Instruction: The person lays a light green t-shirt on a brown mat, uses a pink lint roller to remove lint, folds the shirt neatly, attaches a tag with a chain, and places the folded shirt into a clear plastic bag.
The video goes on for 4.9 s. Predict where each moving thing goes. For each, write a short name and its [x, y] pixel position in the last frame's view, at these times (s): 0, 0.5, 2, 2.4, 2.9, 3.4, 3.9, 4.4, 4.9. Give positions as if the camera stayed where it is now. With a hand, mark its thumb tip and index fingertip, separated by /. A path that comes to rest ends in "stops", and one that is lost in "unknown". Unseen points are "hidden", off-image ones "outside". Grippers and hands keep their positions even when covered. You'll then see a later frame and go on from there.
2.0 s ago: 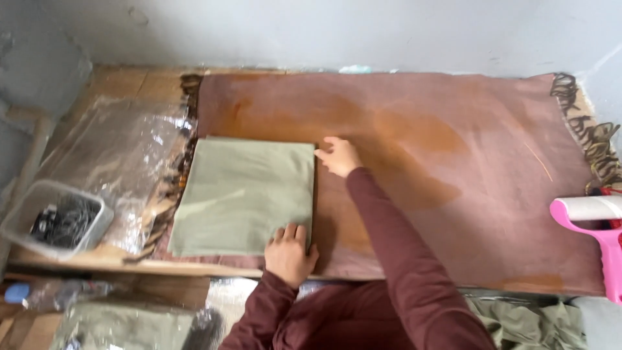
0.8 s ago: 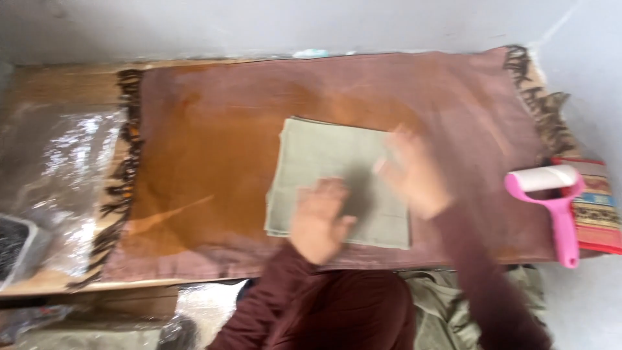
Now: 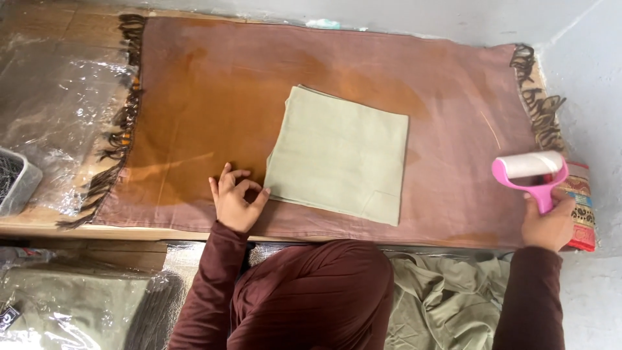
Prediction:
light green t-shirt: [340, 156] [340, 156] [340, 156] [340, 156] [331, 167] [329, 167] [351, 28] [364, 155] [364, 155]
pink lint roller: [537, 187] [337, 186] [436, 182] [468, 239] [519, 204] [520, 200] [520, 200] [520, 200] [513, 203]
left hand: [269, 191]/[259, 194] [254, 191]/[249, 182] [352, 157]/[349, 133] [364, 154]/[367, 130] [377, 145]/[397, 142] [371, 119]/[373, 117] outside [310, 217]/[307, 209] [312, 204]/[305, 202]
right hand: [528, 196]/[554, 195] [339, 199]/[344, 183] [433, 195]/[446, 182] [467, 253]/[477, 242] [477, 199]/[500, 198] [379, 191]/[392, 190] [446, 3]/outside [488, 225]/[493, 203] [506, 213]/[524, 212]

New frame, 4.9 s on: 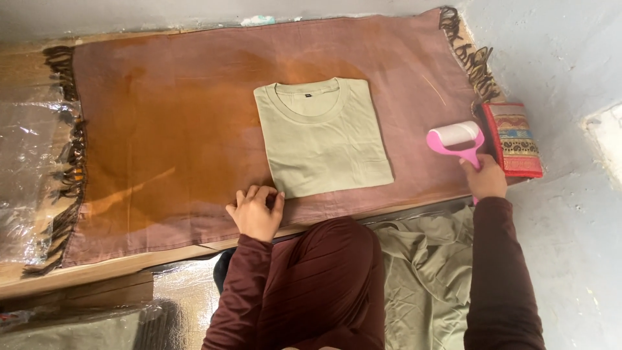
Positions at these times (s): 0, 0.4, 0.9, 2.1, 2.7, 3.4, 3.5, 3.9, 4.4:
pink lint roller: [465, 152] [357, 172] [254, 92] [367, 122] [435, 116] [411, 120] stops
left hand: [282, 196]/[274, 195] [279, 193]/[274, 196] [273, 194]/[268, 199] [359, 176]/[360, 153] [326, 175]/[317, 146] [254, 194]/[239, 166] [160, 189]/[139, 159] outside outside
right hand: [460, 163]/[476, 158] [361, 188]/[364, 171] [259, 98]/[266, 101] [370, 131]/[376, 121] [432, 125]/[447, 117] [335, 164]/[342, 134] stops

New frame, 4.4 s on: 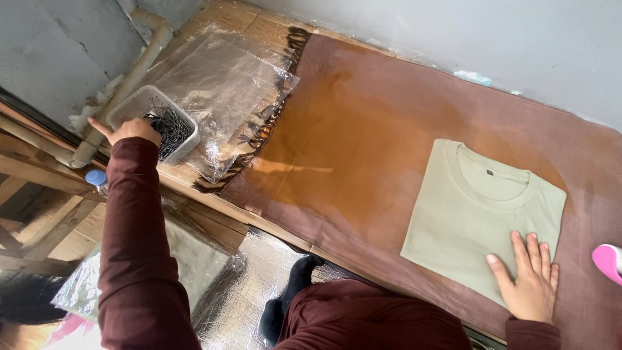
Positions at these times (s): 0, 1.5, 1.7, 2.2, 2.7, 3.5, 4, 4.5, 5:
black and white hang tag: hidden hidden hidden hidden [161, 134] [96, 86] [452, 175] [488, 220] [468, 195]
thin tag chain: hidden hidden hidden hidden hidden hidden [479, 178] [511, 247] [509, 238]
left hand: [143, 134]/[151, 150] [173, 123]/[148, 130] [144, 123]/[147, 128] [174, 129]/[143, 120] [171, 143]/[166, 137] [112, 83]/[116, 76] [479, 189]/[489, 183] [518, 208]/[491, 207] [489, 202]/[476, 195]
right hand: [492, 258]/[514, 233] [496, 260]/[519, 235] [496, 260]/[518, 235] [494, 259]/[517, 234] [495, 258]/[518, 233] [495, 257]/[517, 232] [497, 258]/[522, 234] [544, 266]/[560, 245] [508, 244]/[515, 228]

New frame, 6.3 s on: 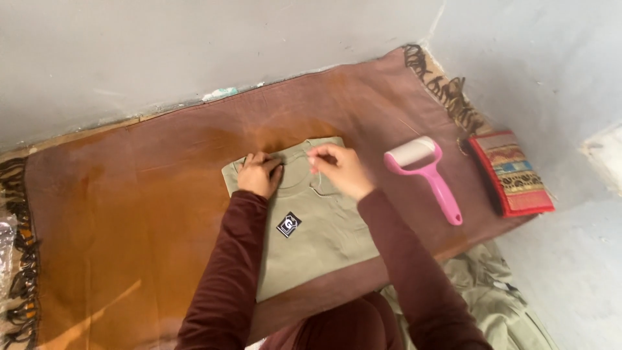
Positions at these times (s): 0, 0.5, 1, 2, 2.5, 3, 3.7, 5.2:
thin tag chain: [317, 185] [298, 184] [292, 186] [294, 184] [293, 184] [292, 186] [293, 185] [303, 185]
left hand: [281, 168]/[279, 162] [278, 168]/[275, 166] [277, 169]/[274, 166] [278, 168]/[276, 166] [278, 169]/[276, 166] [277, 173]/[275, 164] [275, 172]/[273, 167] [256, 184]/[254, 185]
right hand: [313, 161]/[311, 157] [287, 163]/[285, 159] [287, 166]/[286, 164] [286, 166]/[284, 163] [286, 167]/[281, 161] [285, 166]/[286, 166] [285, 168]/[283, 167] [288, 156]/[282, 154]

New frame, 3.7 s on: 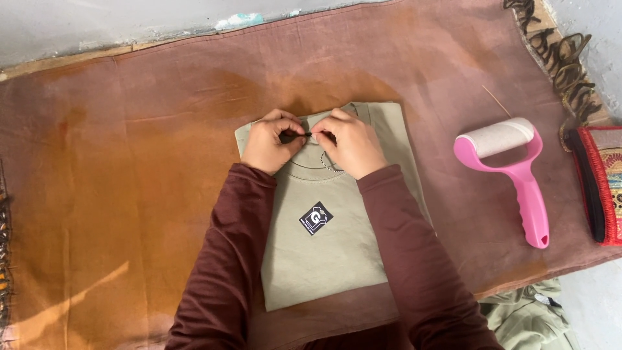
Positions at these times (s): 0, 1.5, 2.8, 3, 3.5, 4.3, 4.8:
black and white hang tag: [316, 218] [316, 218] [307, 154] [308, 153] [311, 153] [320, 162] [319, 156]
thin tag chain: [326, 160] [340, 162] [332, 152] [320, 147] [321, 148] [322, 157] [315, 148]
left hand: [303, 140]/[302, 133] [279, 158]/[275, 159] [303, 153]/[301, 147] [305, 154]/[303, 146] [317, 159]/[316, 151] [319, 159]/[319, 156] [303, 149]/[307, 154]
right hand: [318, 137]/[316, 136] [326, 122]/[318, 118] [337, 155]/[337, 151] [323, 147]/[321, 145] [326, 150]/[328, 141] [325, 159]/[324, 155] [330, 156]/[327, 146]

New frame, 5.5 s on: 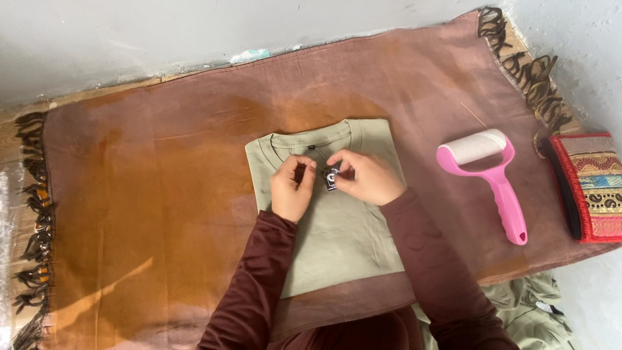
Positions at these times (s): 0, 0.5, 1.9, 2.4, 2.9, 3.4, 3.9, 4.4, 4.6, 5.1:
black and white hang tag: [332, 178] [336, 180] [337, 167] [337, 167] [337, 167] [337, 167] [337, 167] [337, 167] [337, 167] [330, 162]
thin tag chain: [319, 159] [310, 173] [323, 160] stops
left hand: [311, 164]/[313, 165] [285, 181]/[301, 174] [329, 166]/[326, 157] [322, 159]/[323, 156] [322, 164]/[319, 157] [319, 160]/[320, 160] [316, 161]/[313, 157] [323, 168]/[319, 161] [322, 167]/[318, 160] [317, 159]/[304, 150]
right hand: [336, 182]/[333, 166] [325, 185]/[324, 177] [325, 164]/[326, 158] [324, 164]/[324, 159] [323, 168]/[324, 159] [326, 156]/[324, 159] [325, 160]/[320, 162] [323, 168]/[321, 162] [323, 167]/[323, 162] [324, 162]/[325, 157]

